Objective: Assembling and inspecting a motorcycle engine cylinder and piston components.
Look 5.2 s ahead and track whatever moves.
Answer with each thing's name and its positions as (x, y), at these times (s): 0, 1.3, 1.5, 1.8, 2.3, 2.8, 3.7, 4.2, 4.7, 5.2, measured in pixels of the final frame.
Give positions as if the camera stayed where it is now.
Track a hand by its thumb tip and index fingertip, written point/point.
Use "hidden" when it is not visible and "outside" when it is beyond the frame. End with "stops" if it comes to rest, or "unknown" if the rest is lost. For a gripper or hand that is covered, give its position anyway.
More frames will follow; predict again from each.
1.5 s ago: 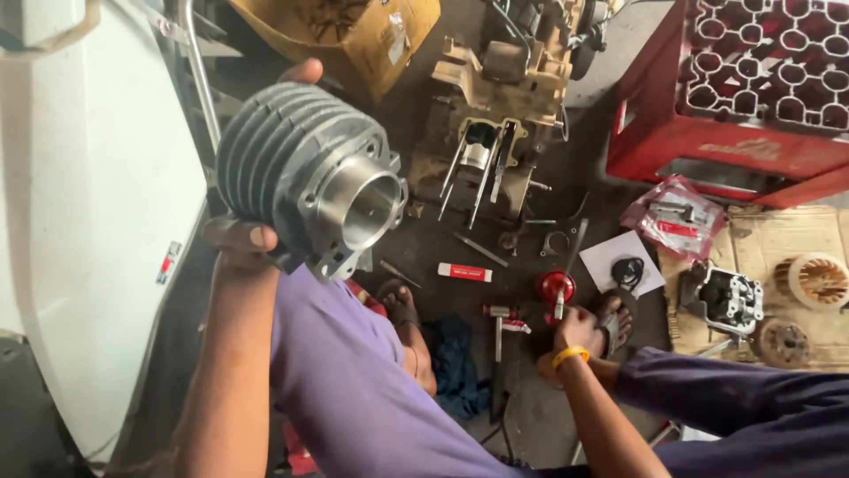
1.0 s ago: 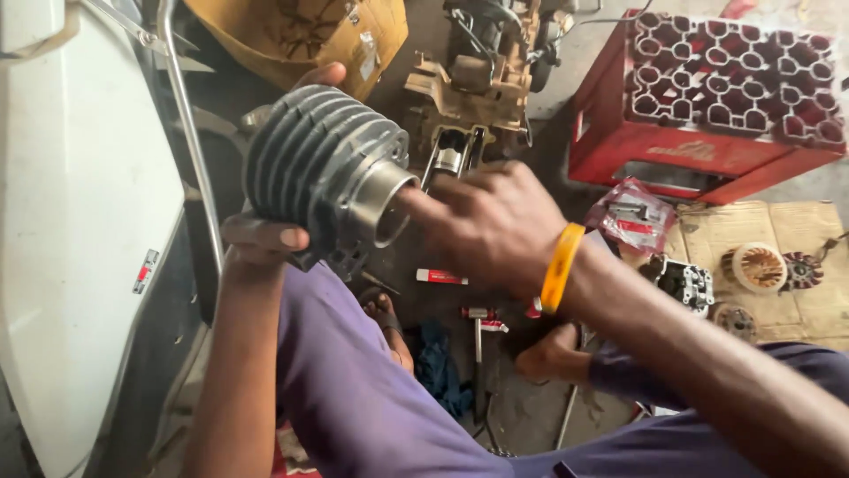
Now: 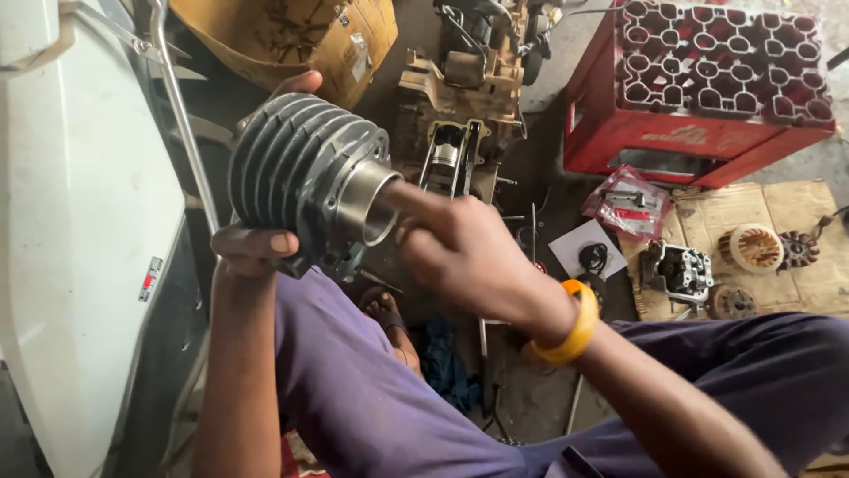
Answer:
finned metal cylinder block: (312, 179) (312, 184) (310, 186) (314, 183) (389, 180) (448, 183) (417, 145) (393, 203) (445, 306) (404, 343)
left hand: (281, 239)/(303, 164) (294, 238)/(303, 138) (289, 233)/(293, 135) (291, 230)/(304, 130) (392, 212)/(362, 162) (423, 209)/(422, 138) (350, 160)/(391, 139) (354, 204)/(390, 177) (440, 324)/(402, 257) (373, 342)/(400, 296)
right hand: (410, 250)/(371, 201) (421, 241)/(387, 196) (419, 267)/(377, 210) (418, 268)/(373, 202) (374, 258)/(481, 155) (486, 231)/(510, 48) (435, 253)/(428, 188) (506, 283)/(507, 239) (463, 337)/(501, 252) (481, 353)/(438, 308)

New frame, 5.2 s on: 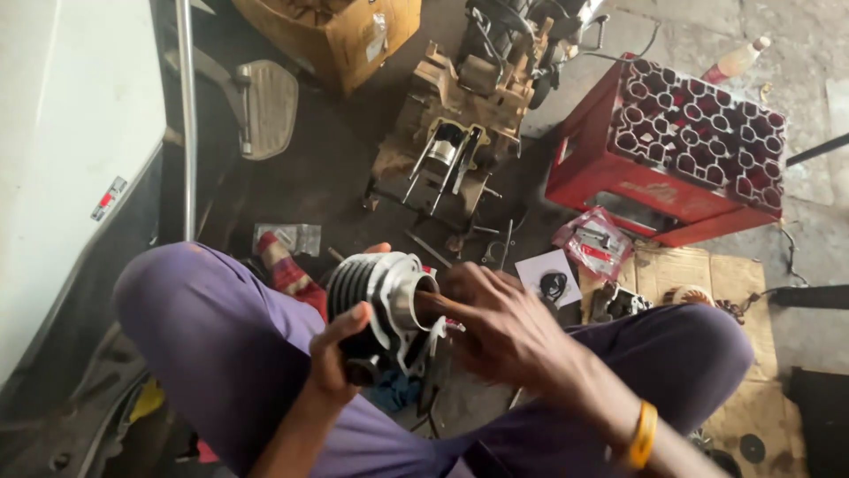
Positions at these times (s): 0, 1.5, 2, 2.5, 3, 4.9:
finned metal cylinder block: (382, 313) (311, 188) (300, 215) (301, 247) (296, 267) (294, 276)
dusty engine crankcase with piston and studs: (467, 113) (467, 113) (467, 113) (467, 113) (443, 126) (441, 114)
left hand: (355, 304)/(388, 270) (300, 184)/(306, 171) (281, 193)/(278, 179) (275, 229)/(278, 221) (270, 254)/(271, 246) (268, 249)/(266, 241)

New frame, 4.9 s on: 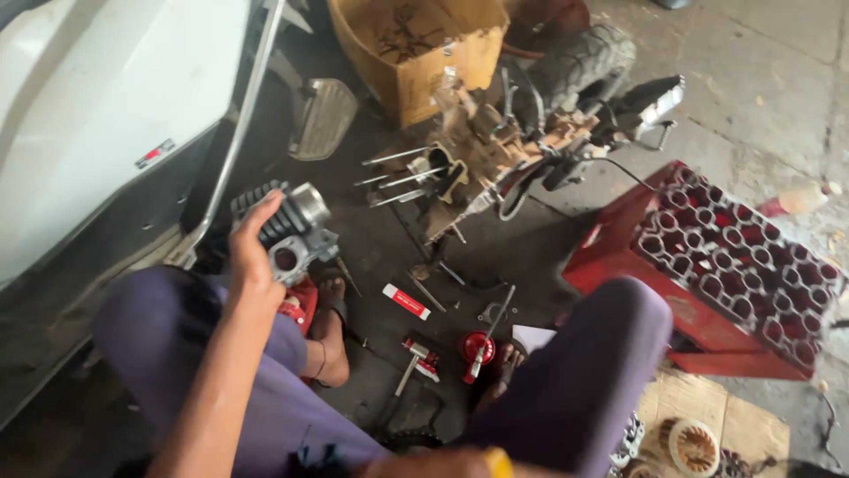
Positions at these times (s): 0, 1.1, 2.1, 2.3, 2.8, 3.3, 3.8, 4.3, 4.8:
finned metal cylinder block: (285, 231) (343, 220) (354, 210) (358, 205) (356, 209) (365, 198) (359, 203) (353, 209) (359, 211)
left hand: (273, 199)/(277, 193) (340, 198)/(337, 195) (351, 188)/(336, 186) (357, 184)/(341, 180) (351, 187)/(344, 185) (360, 183)/(354, 170) (349, 193)/(349, 174) (342, 192)/(346, 183) (347, 189)/(346, 189)
right hand: outside (397, 227)/(370, 207) (394, 232)/(371, 218) (395, 220)/(371, 213) (399, 211)/(380, 202) (390, 227)/(375, 201) (391, 235)/(371, 206) (393, 240)/(377, 233) (404, 209)/(376, 205)

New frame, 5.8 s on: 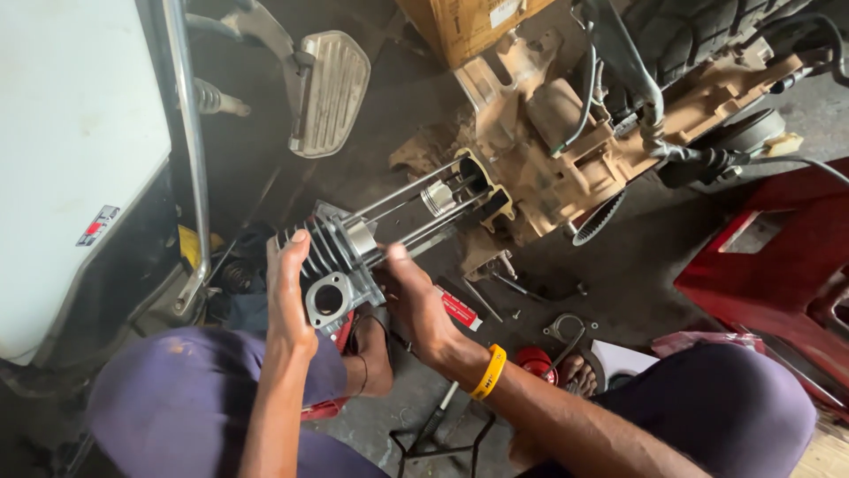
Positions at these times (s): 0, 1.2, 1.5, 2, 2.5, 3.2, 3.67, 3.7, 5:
finned metal cylinder block: (332, 266) (351, 253) (345, 255) (344, 260) (344, 250) (345, 245) (343, 259) (342, 258) (360, 283)
left hand: (298, 239)/(304, 227) (318, 222)/(319, 215) (309, 221)/(308, 211) (305, 227)/(303, 214) (311, 218)/(311, 214) (308, 217)/(307, 209) (326, 239)/(305, 217) (324, 238)/(305, 217) (380, 245)/(385, 228)
right hand: (403, 251)/(362, 255) (454, 262)/(461, 231) (450, 262)/(457, 232) (437, 256)/(453, 227) (394, 250)/(389, 249) (410, 257)/(415, 252) (434, 260)/(445, 218) (431, 263)/(442, 220) (431, 246)/(464, 231)

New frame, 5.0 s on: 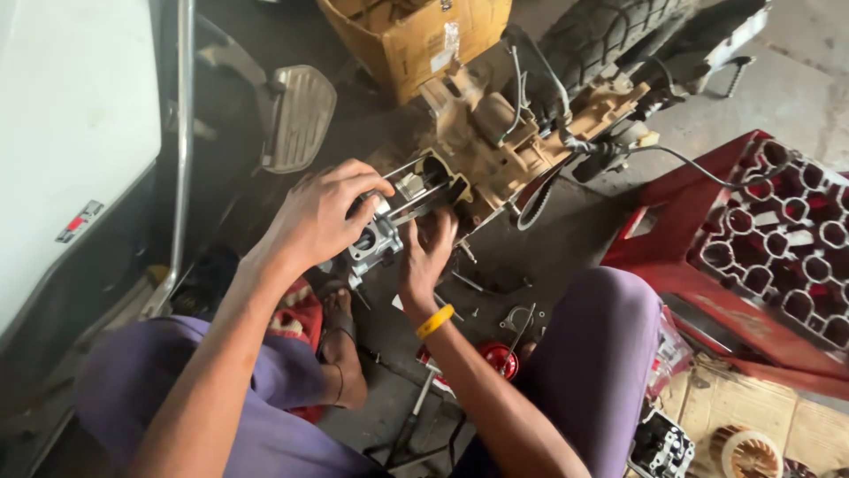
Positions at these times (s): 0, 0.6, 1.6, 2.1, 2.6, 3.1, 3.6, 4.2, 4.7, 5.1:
finned metal cylinder block: (361, 236) (365, 222) (379, 216) (378, 213) (379, 212) (381, 213) (384, 212) (391, 211) (396, 207) (397, 205)
left hand: (377, 202)/(378, 191) (375, 266)/(380, 192) (390, 258)/(389, 188) (388, 252)/(390, 185) (387, 248)/(386, 181) (387, 246)/(385, 182) (393, 244)/(391, 180) (399, 240)/(395, 181) (407, 233)/(402, 177) (402, 231)/(401, 174)
right hand: (409, 222)/(435, 208) (404, 214)/(407, 221) (406, 218)/(436, 199) (406, 213)/(426, 201) (417, 207)/(420, 197) (417, 212)/(421, 201) (424, 218)/(425, 195) (419, 213)/(419, 192) (416, 198)/(417, 196) (400, 192)/(405, 177)

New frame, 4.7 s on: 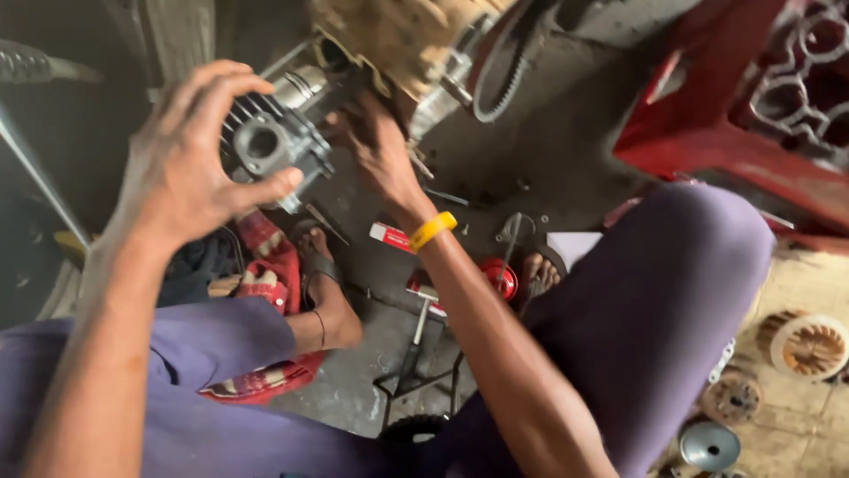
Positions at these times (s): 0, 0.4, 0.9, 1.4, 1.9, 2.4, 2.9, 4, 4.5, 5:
finned metal cylinder block: (265, 143) (270, 140) (267, 141) (270, 138) (272, 135) (286, 132) (281, 134) (279, 173) stops
left hand: (296, 178)/(260, 92) (293, 177)/(261, 89) (288, 179)/(255, 87) (293, 179)/(262, 91) (296, 172)/(265, 87) (271, 108)/(265, 38) (285, 89)/(313, 58) (273, 111)/(316, 96) (283, 108)/(316, 82) (283, 103)/(310, 69)
right hand: (337, 116)/(343, 112) (316, 112)/(327, 88) (317, 111)/(322, 89) (327, 110)/(330, 101) (329, 109)/(328, 85) (329, 121)/(337, 92) (328, 130)/(344, 93) (325, 84)/(324, 60) (287, 87)/(300, 66) (285, 83)/(302, 69)

